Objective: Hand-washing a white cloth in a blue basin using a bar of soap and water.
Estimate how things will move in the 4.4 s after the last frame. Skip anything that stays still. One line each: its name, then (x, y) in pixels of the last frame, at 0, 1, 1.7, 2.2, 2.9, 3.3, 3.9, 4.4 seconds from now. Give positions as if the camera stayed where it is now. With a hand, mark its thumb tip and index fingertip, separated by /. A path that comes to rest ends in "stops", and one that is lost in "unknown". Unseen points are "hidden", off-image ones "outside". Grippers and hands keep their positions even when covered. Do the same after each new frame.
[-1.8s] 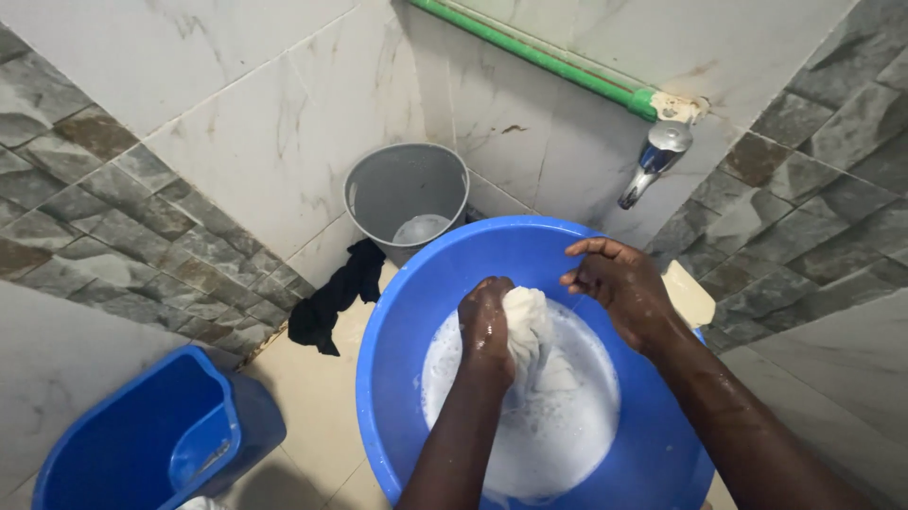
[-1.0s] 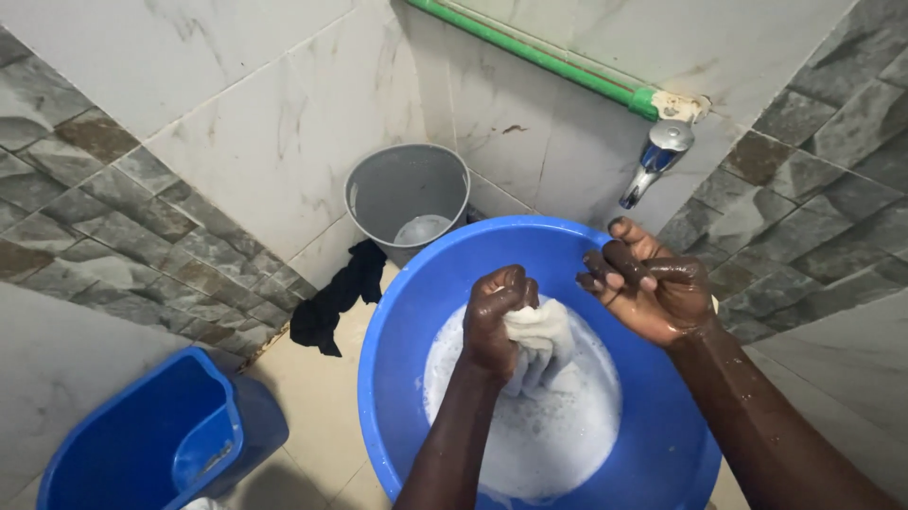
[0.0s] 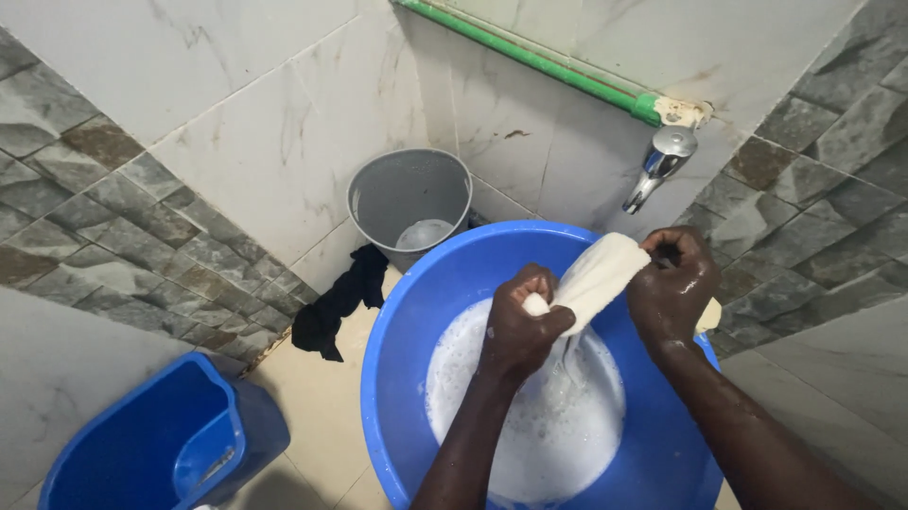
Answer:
white cloth: (585, 295) (573, 378) (590, 346) (606, 334) (576, 327) (565, 306) (537, 428) (560, 351)
left hand: (565, 313)/(544, 311) (562, 323)/(555, 335) (591, 308)/(598, 321) (600, 307)/(598, 335) (544, 333)/(515, 326) (508, 296)/(505, 272) (552, 317)/(549, 321) (522, 274)/(532, 306)
right hand: (639, 255)/(642, 251) (578, 283)/(578, 301) (642, 226)/(614, 238) (679, 211)/(653, 214) (642, 307)/(650, 299) (681, 247)/(669, 219) (549, 282)/(562, 302) (552, 316)/(562, 318)

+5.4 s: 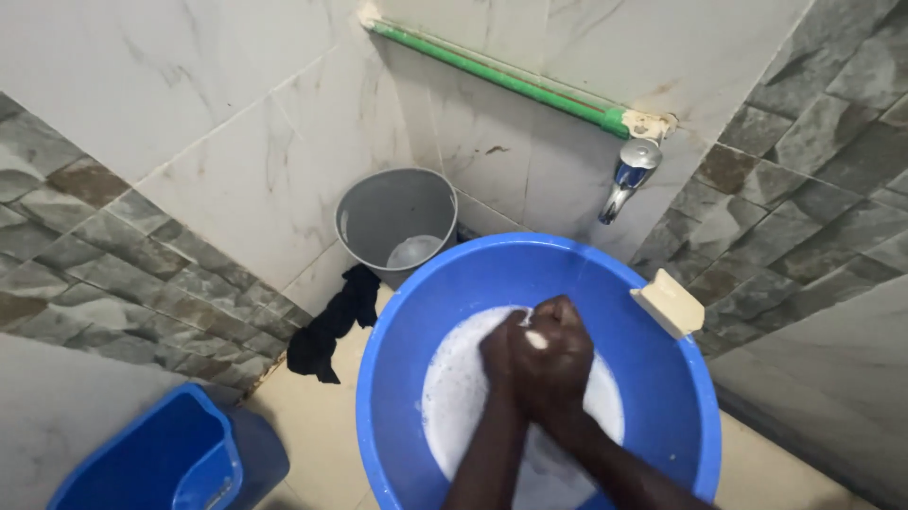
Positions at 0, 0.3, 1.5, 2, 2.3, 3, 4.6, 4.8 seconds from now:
white cloth: (542, 453) (554, 353) (531, 338) (534, 344) (529, 338) (551, 330) (545, 352) (535, 354)
left hand: (523, 315)/(533, 332) (545, 292)/(551, 307) (524, 297)/(511, 270) (517, 298)/(517, 283) (494, 290)/(498, 278) (468, 327)/(456, 343) (530, 337)/(534, 276) (539, 322)/(530, 293)
right hand: (524, 319)/(535, 332) (561, 267)/(570, 288) (546, 308)/(533, 305) (519, 336)/(527, 316) (533, 317)/(532, 322) (616, 239)/(610, 239) (543, 312)/(525, 306) (575, 322)/(585, 330)

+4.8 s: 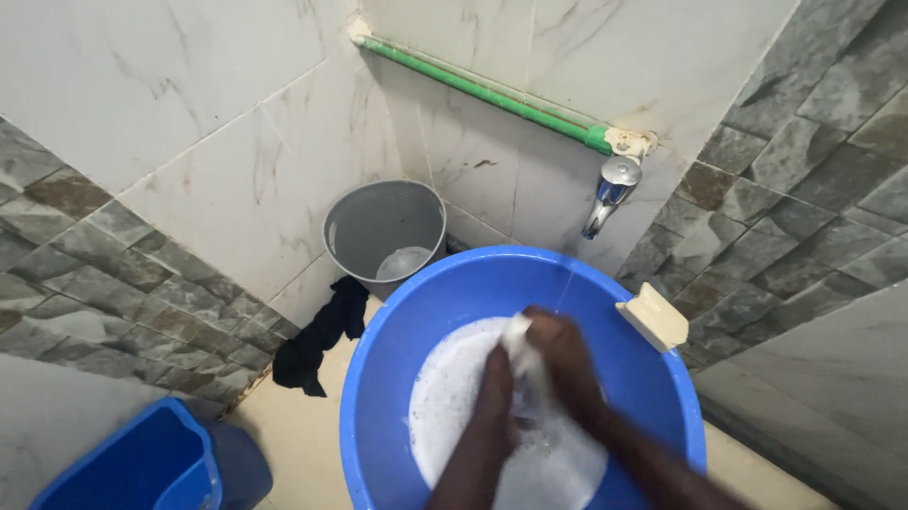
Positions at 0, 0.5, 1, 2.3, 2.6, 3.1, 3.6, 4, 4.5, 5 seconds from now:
white cloth: (525, 368) (533, 390) (551, 375) (512, 371) (530, 358) (511, 406) (544, 368) (504, 390) (530, 346) (527, 323)
left hand: (529, 336)/(520, 307) (519, 353)/(524, 370) (541, 346)/(523, 354) (477, 351)/(496, 350) (527, 371)/(520, 359) (496, 332)/(514, 343) (534, 373)/(524, 353) (496, 330)/(505, 348) (506, 351)/(511, 324) (507, 359)/(512, 336)
right hand: (565, 335)/(576, 343) (538, 344)/(553, 339) (540, 360)/(545, 347) (485, 346)/(508, 356) (527, 313)/(531, 334) (507, 376)/(512, 365) (527, 324)/(544, 336) (525, 359)/(508, 368) (536, 288)/(542, 303) (561, 260)/(546, 277)

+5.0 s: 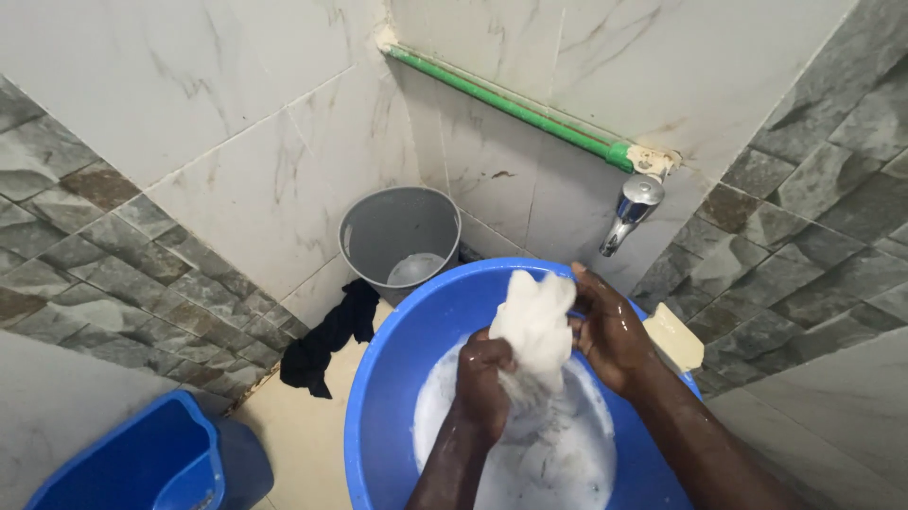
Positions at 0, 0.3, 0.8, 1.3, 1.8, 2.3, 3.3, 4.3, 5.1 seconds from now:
white cloth: (536, 333) (539, 342) (545, 333) (541, 358) (543, 353) (575, 342) (592, 351) (534, 366) (550, 366)
left hand: (515, 369)/(521, 345) (517, 342)/(511, 339) (510, 340)/(499, 306) (507, 337)/(480, 345) (504, 322)/(478, 338) (547, 351)/(517, 337) (547, 366)/(514, 385) (525, 335)/(526, 325) (530, 347)/(520, 318)
right hand: (574, 272)/(557, 288) (554, 283)/(549, 286) (580, 282)/(581, 271) (554, 300)/(563, 295) (535, 304)/(576, 325) (577, 279)/(587, 299) (622, 257)/(641, 285) (541, 337)/(538, 324) (561, 312)/(559, 300)

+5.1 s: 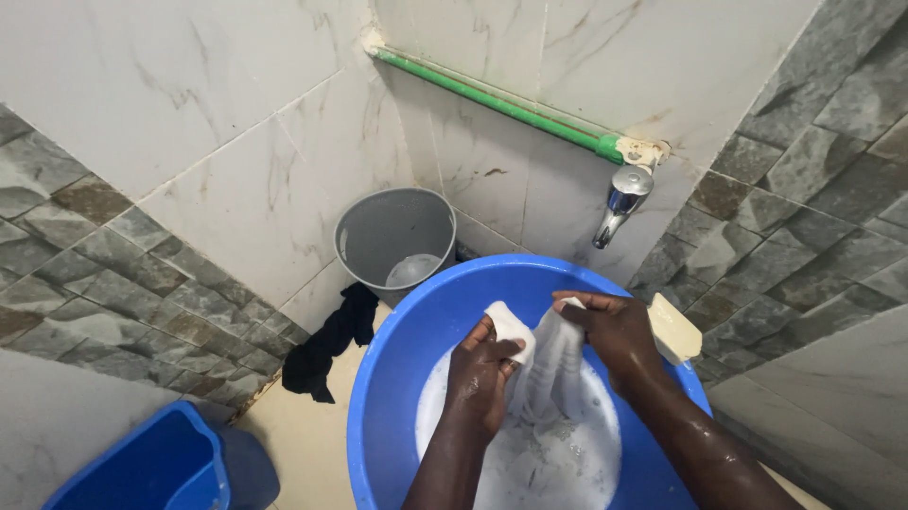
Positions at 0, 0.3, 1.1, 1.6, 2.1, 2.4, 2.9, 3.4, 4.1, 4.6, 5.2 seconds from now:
white cloth: (545, 361) (545, 365) (544, 373) (542, 379) (527, 371) (515, 370) (533, 389) (507, 342) (552, 316) (510, 328) (511, 288)
left hand: (524, 343)/(513, 314) (519, 343)/(509, 325) (522, 336)/(523, 316) (516, 342)/(517, 317) (496, 335)/(488, 323) (512, 317)/(506, 307) (542, 327)/(537, 319) (461, 295)/(451, 284) (512, 313)/(507, 317) (500, 304)/(512, 292) (568, 343)/(552, 313)
right hand: (554, 306)/(552, 295) (561, 307)/(559, 291) (531, 339)/(532, 304) (524, 340)/(529, 321) (543, 333)/(535, 302) (543, 362)/(516, 323) (533, 343)/(525, 343) (554, 285)/(546, 299) (587, 242)/(578, 228) (511, 351)/(501, 311) (522, 294)/(522, 261)

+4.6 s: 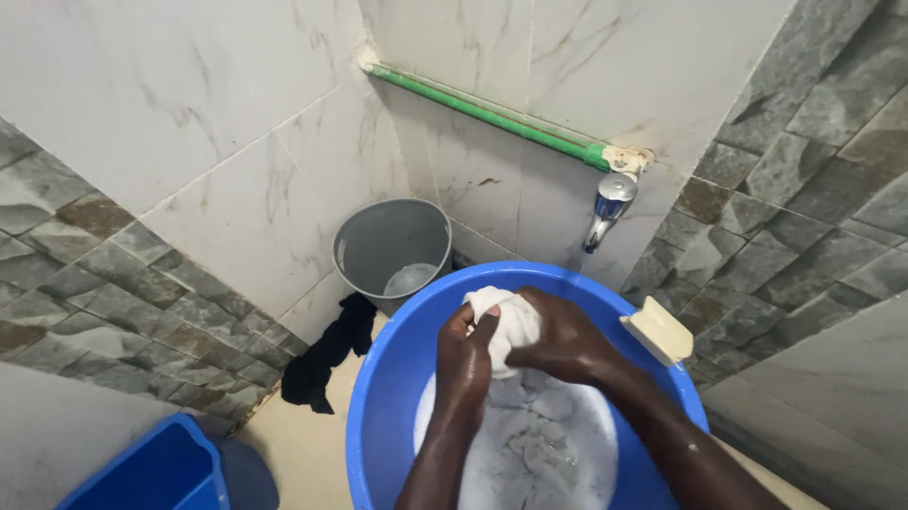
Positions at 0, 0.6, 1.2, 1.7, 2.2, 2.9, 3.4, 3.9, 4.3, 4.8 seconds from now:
white cloth: (508, 333) (507, 294) (514, 335) (543, 343) (545, 348) (546, 350) (536, 300) (537, 280) (518, 285) (539, 301)
left hand: (498, 310)/(509, 298) (564, 347)/(548, 318) (459, 285)/(488, 275) (535, 332)/(554, 338) (506, 280)/(522, 284) (517, 280)/(538, 290) (479, 267)/(503, 248) (483, 276)/(537, 228) (476, 268)/(510, 245) (464, 284)/(503, 294)
right hand: (509, 356)/(498, 317) (518, 299)/(518, 267) (524, 399)/(508, 348) (508, 283)/(504, 288) (550, 405)/(539, 365) (520, 316)/(543, 305) (509, 356)/(532, 265) (512, 318)/(542, 256) (515, 298)/(529, 257) (514, 308)/(555, 293)

